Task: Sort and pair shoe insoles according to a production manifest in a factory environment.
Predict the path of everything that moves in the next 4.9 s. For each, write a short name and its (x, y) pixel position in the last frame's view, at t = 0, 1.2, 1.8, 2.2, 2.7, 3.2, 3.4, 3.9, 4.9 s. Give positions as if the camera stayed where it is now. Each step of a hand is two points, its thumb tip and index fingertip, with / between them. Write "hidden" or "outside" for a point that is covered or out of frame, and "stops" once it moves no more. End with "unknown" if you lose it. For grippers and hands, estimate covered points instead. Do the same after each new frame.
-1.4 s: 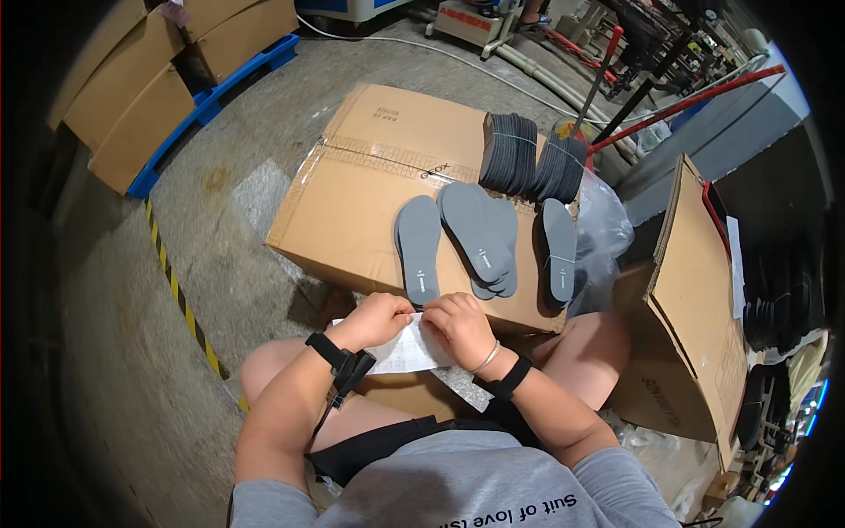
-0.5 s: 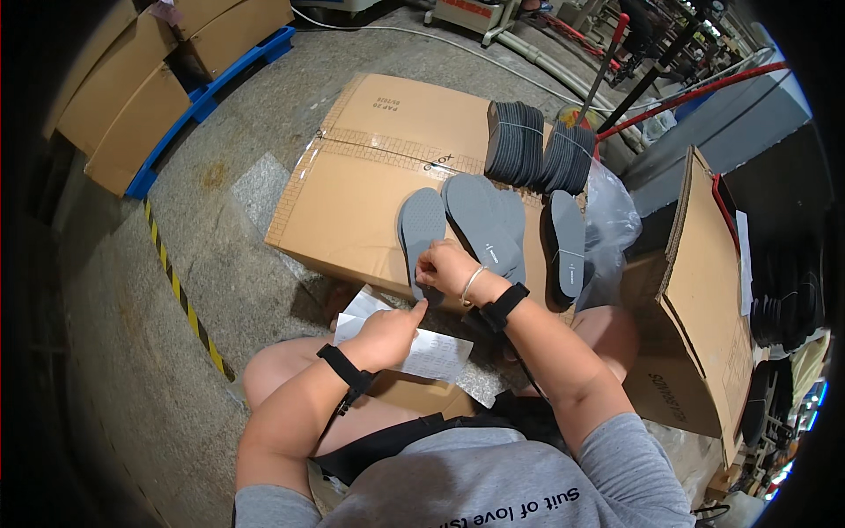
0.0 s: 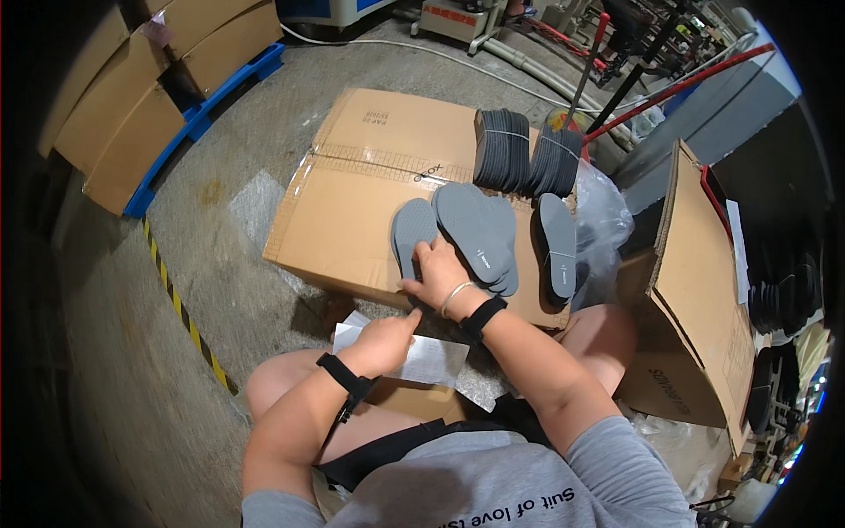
white sticker sheet: (417, 356) (404, 352) (418, 354) (417, 357) (418, 354) (416, 352) (413, 346) (404, 356) (387, 347)
gray insole: (416, 244) (468, 231) (468, 231) (468, 231) (468, 231) hidden hidden hidden hidden
gray insole: hidden (415, 251) (415, 251) (415, 251) (415, 248) (442, 224) (466, 233) stops
left hand: (410, 340)/(416, 315) (410, 320)/(407, 321) (416, 345)/(417, 344) (414, 345)/(413, 347) (410, 344)/(413, 343) (413, 339)/(411, 337) (409, 326)/(405, 325) (413, 328)/(407, 331) (416, 349)/(411, 352)
right hand: (410, 282)/(420, 256) (434, 323)/(428, 316) (419, 288)/(425, 285) (417, 288)/(422, 284) (411, 286)/(421, 270) (432, 265)/(449, 244) (439, 313)/(446, 288) (439, 332)/(432, 321) (415, 291)/(418, 287)

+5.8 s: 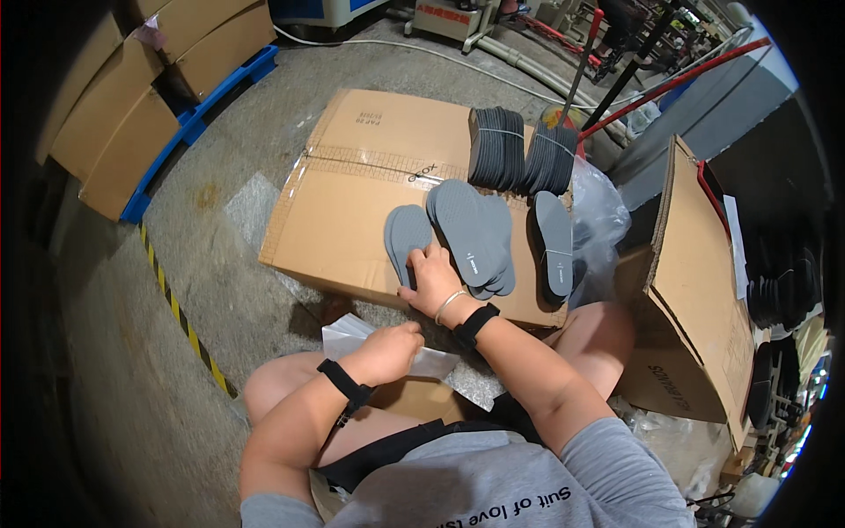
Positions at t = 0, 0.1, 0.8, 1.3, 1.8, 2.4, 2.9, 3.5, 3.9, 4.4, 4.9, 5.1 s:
white sticker sheet: (385, 350) (390, 351) (398, 350) (398, 355) (383, 350) (383, 347) (402, 358) (404, 339) (393, 312) (356, 150) (382, 200) (372, 214)
gray insole: (411, 247) (408, 245) (455, 227) (455, 227) (455, 227) (455, 227) (455, 227) hidden hidden hidden hidden hidden
gray insole: hidden hidden (405, 252) (405, 252) (405, 252) (405, 252) (412, 254) (459, 221) (459, 227) hidden hidden hidden
loose stack of gray insoles: (481, 242) (481, 242) (481, 242) (481, 242) (481, 242) (481, 242) (481, 242) (481, 242) (481, 231) (475, 212) (484, 223) (485, 223)
left hand: (411, 350)/(412, 350) (414, 351)/(415, 350) (413, 324)/(407, 325) (407, 324)/(401, 328) (420, 346)/(413, 348) (419, 344)/(410, 348) (429, 345)/(425, 346) (408, 318)/(402, 320) (391, 273)/(384, 273) (368, 173)/(367, 176) (397, 171)/(393, 175) (386, 190)/(382, 193)
right hand: (405, 287)/(413, 263) (406, 281)/(415, 258) (433, 325)/(433, 317) (436, 327)/(431, 317) (416, 288)/(418, 283) (412, 286)/(413, 281) (418, 291)/(420, 267) (465, 257)/(474, 235) (469, 253)/(499, 232) (449, 263)/(495, 216) (478, 281)/(508, 229) (476, 278)/(505, 235)

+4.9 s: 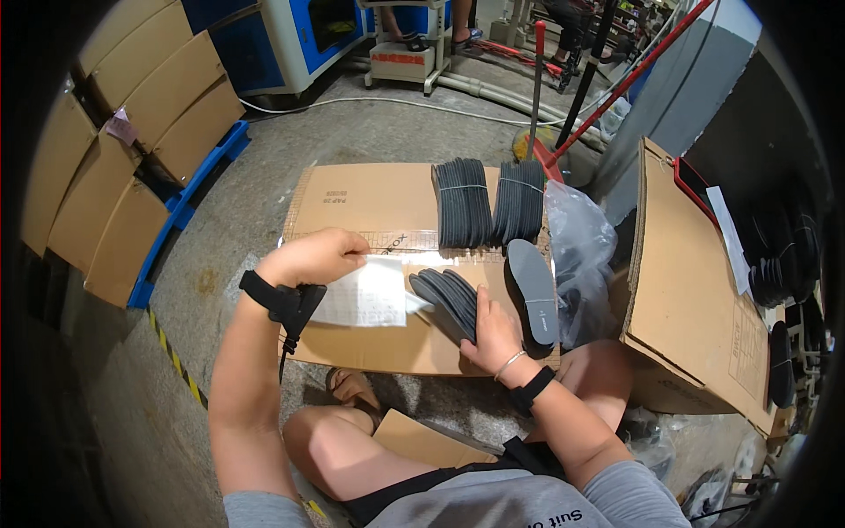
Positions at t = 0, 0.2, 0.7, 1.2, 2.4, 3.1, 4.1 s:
white sticker sheet: (351, 293) (345, 307) (356, 372) (355, 256) (360, 266) stops
loose stack of gray insoles: (448, 302) (450, 300) (465, 284) (458, 283) (495, 312) (493, 315) (540, 399)
left hand: (361, 261)/(360, 262) (356, 280)/(353, 281) (351, 355)/(347, 361) (357, 249)/(363, 248) (449, 342)/(431, 272) (454, 353)/(459, 325) (475, 388)/(488, 350)
right hand: (467, 341)/(487, 285) (464, 338)/(486, 290) (477, 326)/(501, 281) (474, 328)/(500, 284) (468, 334)/(488, 284) (466, 350)/(466, 315) (518, 402)/(521, 343)

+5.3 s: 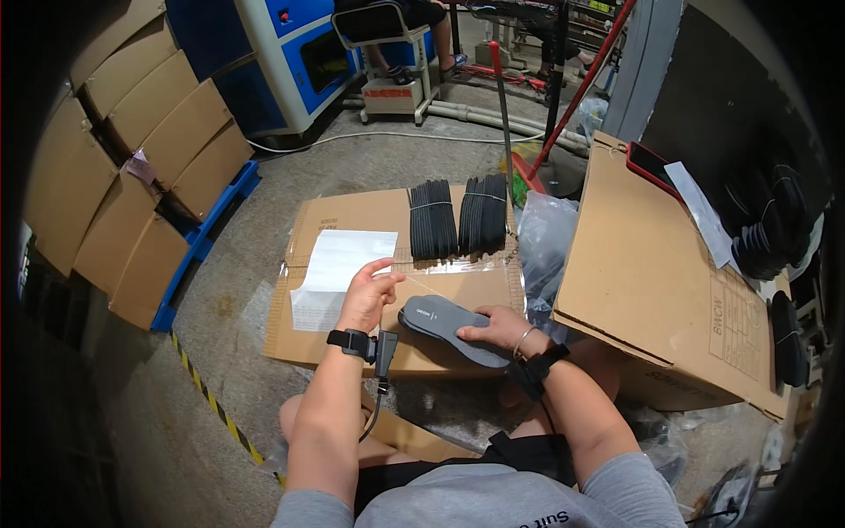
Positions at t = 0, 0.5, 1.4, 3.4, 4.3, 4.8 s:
banded bundle of gray insoles: (453, 329) (452, 323) (418, 331) (432, 312) (481, 175) (470, 192)
left hand: (398, 280)/(394, 265) (460, 341)/(464, 328) (416, 341)/(425, 334) (425, 367)/(412, 328) (373, 343)/(380, 334) (361, 342)/(368, 333)
right hand: (460, 333)/(470, 322) (457, 326)/(475, 307) (422, 351)/(445, 333) (422, 352)/(457, 296) (466, 197)/(501, 164) (432, 252)/(453, 213)

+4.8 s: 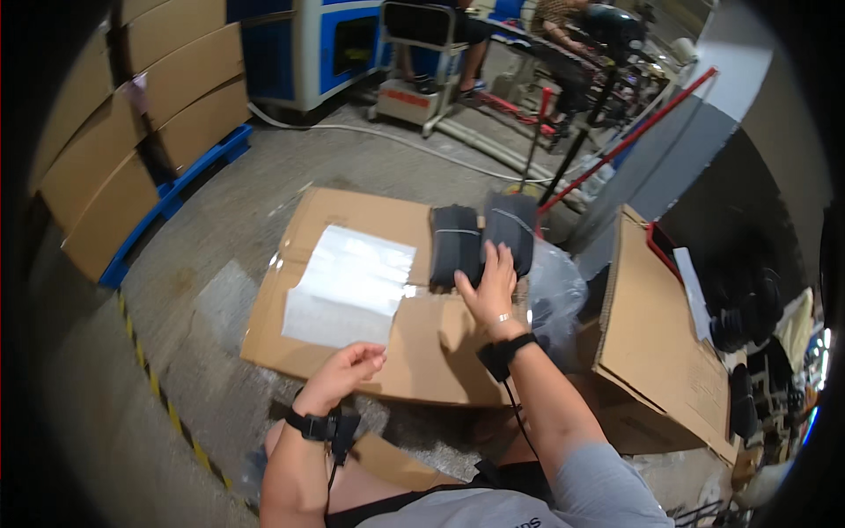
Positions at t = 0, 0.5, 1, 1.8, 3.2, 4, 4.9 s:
thick bundle of dark insoles: hidden hidden hidden hidden (449, 387) (444, 352) (409, 374)
white rubber band: hidden hidden hidden hidden (441, 396) (459, 355) (402, 379)
clear plastic bag of insoles: hidden (285, 505) (296, 491) (295, 475) hidden hidden hidden
left hand: (379, 362)/(383, 351) (264, 491)/(271, 493) outside/(319, 524) (318, 476)/(267, 463) (412, 411)/(450, 346) (432, 361)/(435, 343) (374, 360)/(415, 344)
right hand: (462, 277)/(493, 244) (442, 382)/(440, 360) (447, 377)/(443, 355) (448, 383)/(442, 358) (513, 351)/(489, 335) (439, 415)/(458, 365) (426, 390)/(431, 388)

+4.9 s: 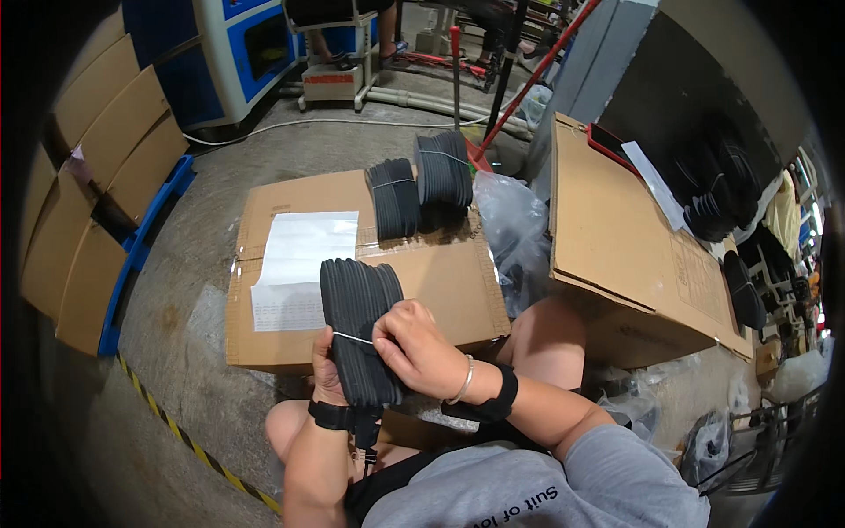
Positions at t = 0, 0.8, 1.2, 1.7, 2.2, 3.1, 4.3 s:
thick bundle of dark insoles: (363, 333) (320, 319) (329, 318) (305, 318) (357, 332) (400, 312) (410, 310)
white rubber band: (354, 338) (387, 370) (382, 369) (404, 361) (442, 260) (437, 254) hidden
left hand: (327, 329)/(368, 305) (287, 323)/(313, 297) (305, 321)/(326, 297) (274, 325)/(294, 296) (342, 336)/(361, 318) (392, 324)/(376, 310) (378, 323)/(366, 303)
right hand: (380, 343)/(385, 340) (408, 387)/(400, 379) (406, 374)/(400, 369) (417, 365)/(410, 361) (441, 261)/(443, 258) (414, 318)/(428, 296) (452, 307)/(467, 278)

